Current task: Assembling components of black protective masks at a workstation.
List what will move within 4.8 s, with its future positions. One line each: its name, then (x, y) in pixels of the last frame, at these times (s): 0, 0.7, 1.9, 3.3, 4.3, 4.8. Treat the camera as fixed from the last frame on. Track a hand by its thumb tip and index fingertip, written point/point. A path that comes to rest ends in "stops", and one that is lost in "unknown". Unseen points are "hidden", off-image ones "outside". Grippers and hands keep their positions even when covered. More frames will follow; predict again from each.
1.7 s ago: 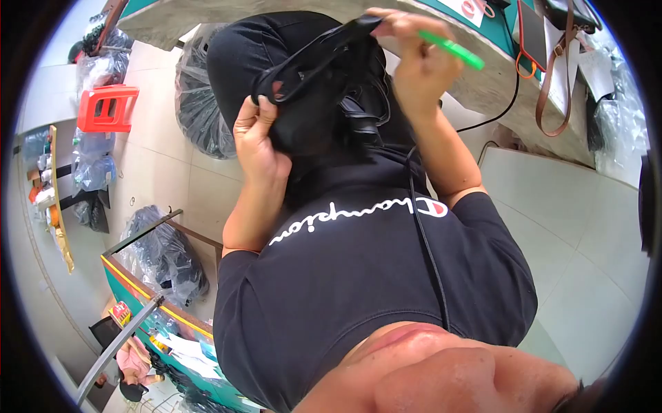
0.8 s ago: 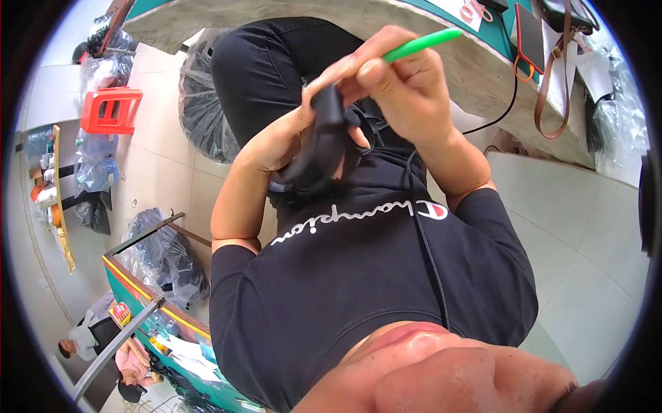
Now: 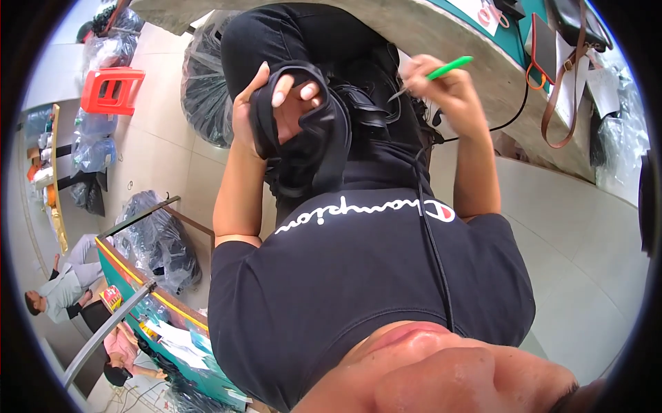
black goggle-shaped mask: (302, 129) (324, 85) (303, 82) (318, 103) (287, 84) (299, 85)
green-handled seam ripper: (440, 72) hidden (384, 81) (385, 52) (450, 71) (369, 77)
left hand: (262, 66)/(270, 107) (248, 75)/(321, 67) (298, 103)/(312, 89) (285, 88)/(315, 80) (244, 92)/(260, 69) (284, 103)/(284, 79)
right hand: (413, 88)/(410, 89) (375, 16)/(359, 18) (344, 91)/(337, 89) (348, 67)/(338, 68) (441, 69)/(448, 71) (324, 90)/(319, 85)

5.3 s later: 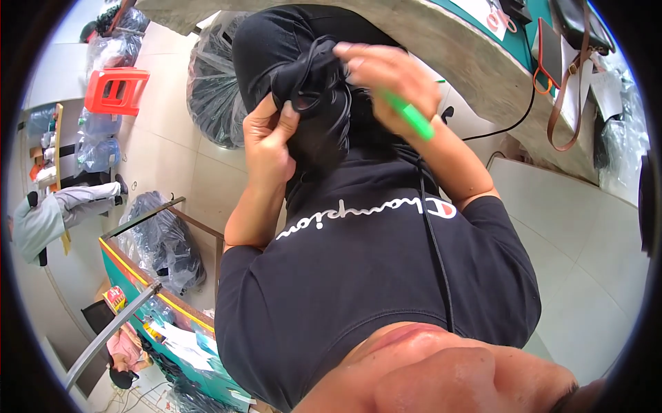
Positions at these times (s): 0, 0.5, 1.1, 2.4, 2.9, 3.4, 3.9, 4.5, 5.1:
black goggle-shaped mask: (313, 91) (316, 95) (307, 109) (324, 111) (325, 107) (326, 111) (311, 102) (306, 105) (302, 101)
green-handled seam ripper: (405, 112) (452, 77) (376, 84) (396, 85) (417, 81) (409, 105) (395, 117) (377, 116) (409, 81)
left hand: (292, 103)/(293, 82) (245, 99)/(275, 97) (284, 104)/(314, 110) (304, 117)/(331, 95) (310, 107)/(325, 100) (315, 103)/(330, 103) (307, 103)/(302, 75) (313, 107)/(300, 74) (315, 109)/(286, 67)
right hand: (363, 69)/(359, 67) (416, 62)/(412, 56) (345, 81)/(370, 72) (348, 83)/(379, 78) (411, 66)/(391, 61) (372, 93)/(376, 88) (352, 115)/(361, 105) (352, 112)/(349, 102) (367, 88)/(368, 82)

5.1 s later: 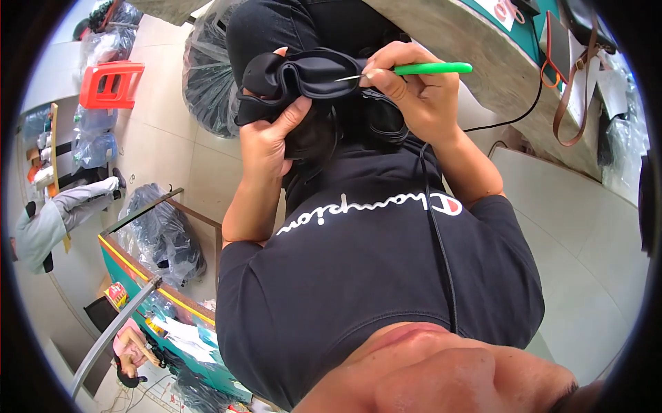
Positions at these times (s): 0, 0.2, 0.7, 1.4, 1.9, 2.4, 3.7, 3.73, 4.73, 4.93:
black goggle-shaped mask: (300, 91) (297, 91) (292, 93) (294, 96) (311, 96) (310, 108) (306, 96) (305, 95) (287, 97) (289, 94)
green-handled seam ripper: (416, 70) (395, 96) (369, 118) (382, 76) (386, 58) (375, 92) (388, 104) (382, 108) (380, 100) (387, 97)
left hand: (314, 99)/(282, 55) (314, 100)/(280, 56) (306, 99)/(271, 61) (314, 98)/(280, 57) (320, 117)/(309, 75) (323, 113)/(318, 82) (315, 84)/(328, 84) (318, 86)/(329, 87) (277, 97)/(286, 101) (271, 99)/(288, 103)
right hand: (370, 77)/(372, 70) (350, 94)/(351, 82) (339, 103)/(338, 94) (328, 98)/(366, 71) (349, 57)/(366, 45) (336, 91)/(365, 77) (342, 76)/(377, 83) (340, 79)/(374, 86) (341, 85)/(366, 79) (343, 84)/(373, 80)

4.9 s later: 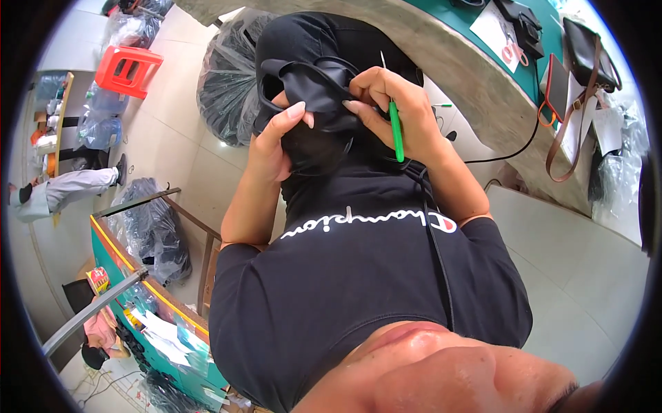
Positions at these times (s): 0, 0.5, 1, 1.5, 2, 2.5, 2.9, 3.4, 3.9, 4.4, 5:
black goggle-shaped mask: (310, 105) (309, 106) (313, 131) (321, 125) (341, 143) (338, 124) (346, 111) (343, 147) (359, 141) stops
green-handled seam ripper: (394, 120) (387, 133) (407, 112) (495, 119) (432, 125) (422, 113) (416, 139) (527, 93) (516, 61) (512, 52) (456, 123)
pink-handled scissors: (512, 47) (512, 47) (512, 47) (512, 47) (512, 47) (512, 47) (512, 47) (512, 47) (512, 47) (464, 66) (404, 94)
black fabric cutout: hidden hidden (305, 73) (459, 92) hidden hidden hidden hidden hidden hidden hidden
left hand: (294, 107)/(307, 113) (317, 107)/(322, 100) (253, 137)/(295, 111) (313, 157)/(324, 155) (344, 215)/(345, 208) (366, 198)/(387, 155) (259, 226)/(255, 125) (336, 103)/(338, 98) (349, 105)/(358, 97) (353, 116)/(360, 119) (348, 113)/(363, 117)
right hand: (357, 104)/(385, 103) (351, 110)/(383, 113) (370, 97)/(402, 97) (483, 94)/(481, 81) (389, 112)/(414, 123) (375, 108)/(403, 101) (364, 131)/(401, 122) (530, 65)/(494, 48) (517, 60)/(525, 54) (508, 51)/(518, 49) (452, 110)/(441, 89)

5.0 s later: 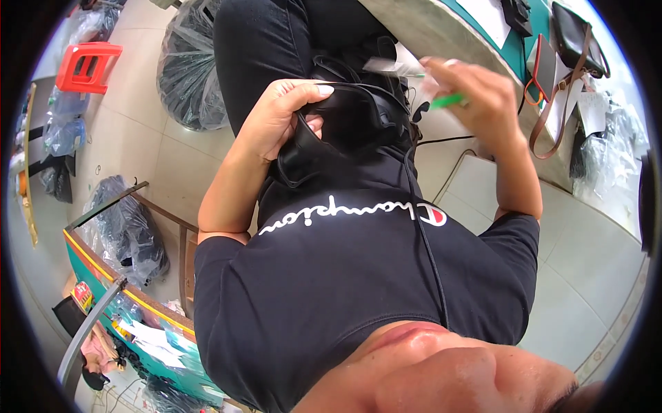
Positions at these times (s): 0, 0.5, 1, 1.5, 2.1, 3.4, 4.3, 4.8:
black goggle-shaped mask: (339, 126) (339, 127) (340, 126) (339, 127) (334, 125) (299, 83) (294, 86) (293, 84)
green-handled seam ripper: (447, 101) (424, 114) (417, 113) (421, 104) (520, 44) (378, 70) (383, 80) (381, 80)
pink-handled scissors: (398, 68) (389, 93) (385, 92) (380, 79) (513, 53) (507, 44) stops
left hand: (325, 89)/(341, 93) (325, 88)/(331, 98) (329, 87)/(328, 99) (324, 74)/(333, 99) (302, 60)/(338, 85) (334, 134)/(319, 96) (288, 106)/(303, 91) (289, 107)/(306, 93)
right hand: (442, 87)/(433, 63) (421, 108)/(406, 79) (418, 105)/(400, 76) (414, 98)/(397, 64) (507, 48)/(514, 42) (353, 88)/(360, 78) (346, 88)/(346, 81) (347, 91)/(346, 83)

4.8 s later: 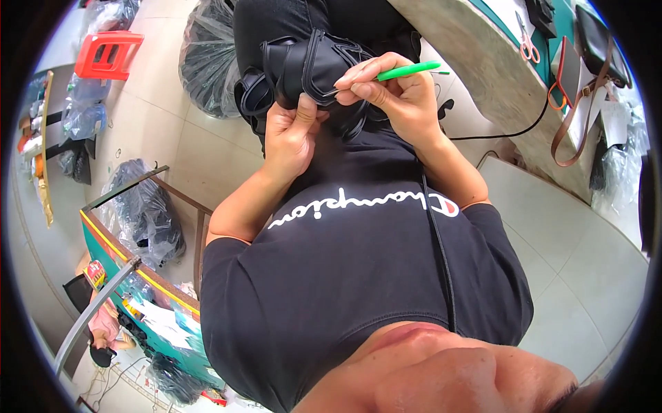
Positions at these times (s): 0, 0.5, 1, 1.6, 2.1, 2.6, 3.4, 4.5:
black goggle-shaped mask: (305, 77) (302, 79) (301, 96) (321, 87) (315, 93) (302, 79) (301, 75) (312, 80)
green-handled seam ripper: (395, 74) (392, 144) (548, 98) (462, 59) (394, 127) (473, 73) (389, 91) (362, 86)
left hand: (302, 101)/(319, 86) (306, 101)/(324, 91) (243, 113)/(253, 102) (299, 95)/(317, 89) (316, 100)/(337, 102) (245, 92)/(261, 82) (309, 116)/(306, 94) (316, 117)/(313, 82)
right hand: (360, 86)/(359, 77) (356, 93)/(355, 85) (540, 70)/(539, 68) (424, 69)/(418, 63) (349, 87)/(351, 73) (462, 72)/(470, 77) (340, 104)/(339, 97) (332, 86)/(341, 64)

